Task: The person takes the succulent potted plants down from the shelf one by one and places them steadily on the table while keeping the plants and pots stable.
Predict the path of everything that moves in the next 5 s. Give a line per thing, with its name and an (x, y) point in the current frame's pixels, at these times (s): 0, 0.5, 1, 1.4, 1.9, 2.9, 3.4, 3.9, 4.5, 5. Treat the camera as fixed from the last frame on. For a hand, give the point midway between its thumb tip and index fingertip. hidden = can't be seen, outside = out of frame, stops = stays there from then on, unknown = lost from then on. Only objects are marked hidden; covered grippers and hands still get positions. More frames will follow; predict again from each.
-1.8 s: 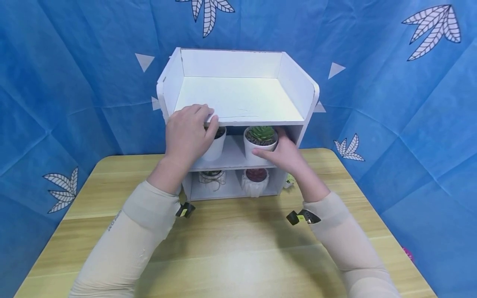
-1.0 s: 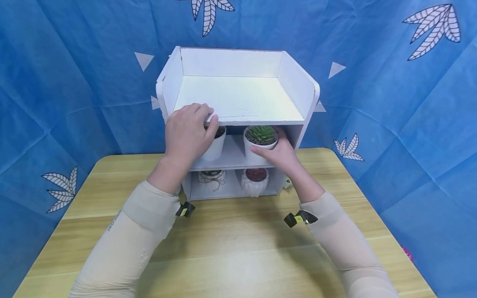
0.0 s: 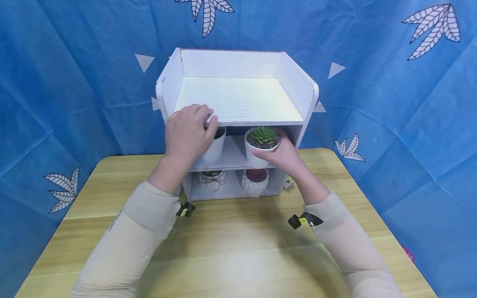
white pot with bright green succulent: (261, 146) (261, 148) (263, 151) (264, 153) (267, 156) (285, 159) (297, 160) (307, 160) (318, 159) (322, 158)
right hand: (260, 139) (260, 141) (263, 144) (265, 145) (268, 149) (286, 153) (298, 154) (308, 154) (320, 153) (324, 151)

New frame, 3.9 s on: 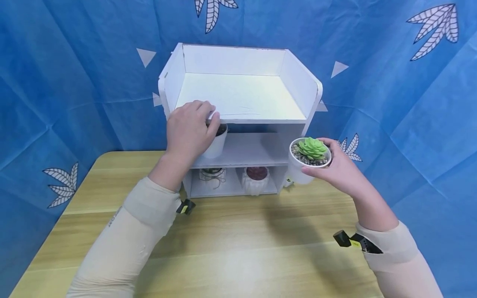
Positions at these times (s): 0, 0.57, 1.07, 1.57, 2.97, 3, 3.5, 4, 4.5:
white pot with bright green succulent: (309, 159) (320, 158) (323, 156) (324, 158) (320, 162) (320, 162) (316, 163) (313, 164) (311, 167)
right hand: (310, 153) (321, 151) (325, 150) (327, 151) (321, 157) (321, 157) (318, 159) (314, 161) (313, 164)

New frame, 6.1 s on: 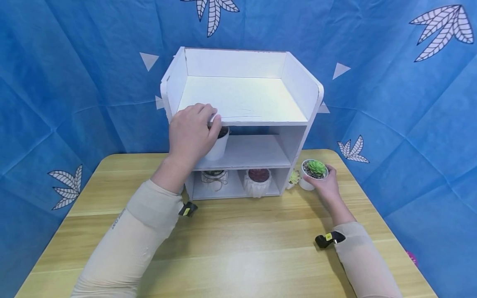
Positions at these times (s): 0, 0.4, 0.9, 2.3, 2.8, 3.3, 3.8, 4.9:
right hand: (314, 170) (314, 171) (313, 171) (320, 172) (322, 169) (321, 169) (319, 167) (317, 160)

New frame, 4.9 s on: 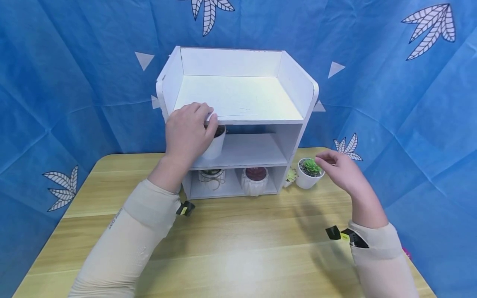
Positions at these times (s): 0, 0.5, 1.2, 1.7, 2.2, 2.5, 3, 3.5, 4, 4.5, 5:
right hand: (313, 157) (310, 151) (300, 137) (291, 125) (279, 116) (273, 111) (263, 106) (262, 106) (262, 108) stops

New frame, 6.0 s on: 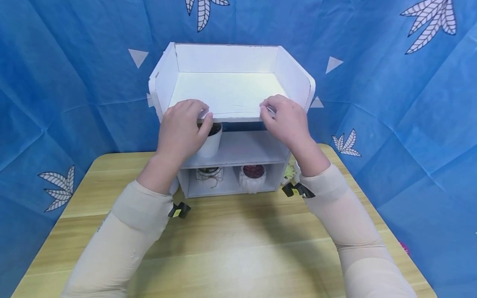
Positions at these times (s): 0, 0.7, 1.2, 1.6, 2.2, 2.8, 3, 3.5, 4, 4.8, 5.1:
left hand: (205, 110) (205, 115) (205, 119) (204, 125) (208, 137) (208, 143) (207, 143) (203, 142) (197, 138) (196, 130) (196, 128)

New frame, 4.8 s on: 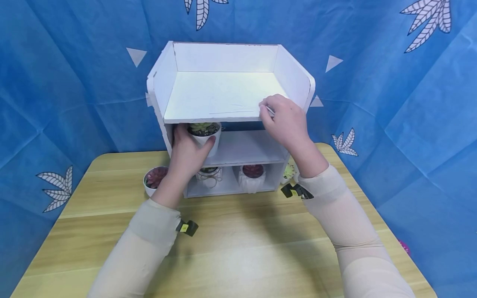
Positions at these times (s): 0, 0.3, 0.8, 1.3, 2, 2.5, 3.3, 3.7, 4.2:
white pot with pale yellow-green succulent: (204, 138) (204, 138) (200, 125) (200, 125) (199, 126) (198, 128) (196, 134) (194, 137) (189, 141)
left hand: (194, 128) (195, 126) (194, 114) (194, 114) (193, 117) (194, 121) (192, 127) (190, 130) (186, 134)
right hand: (258, 105) (258, 105) (252, 96) stops

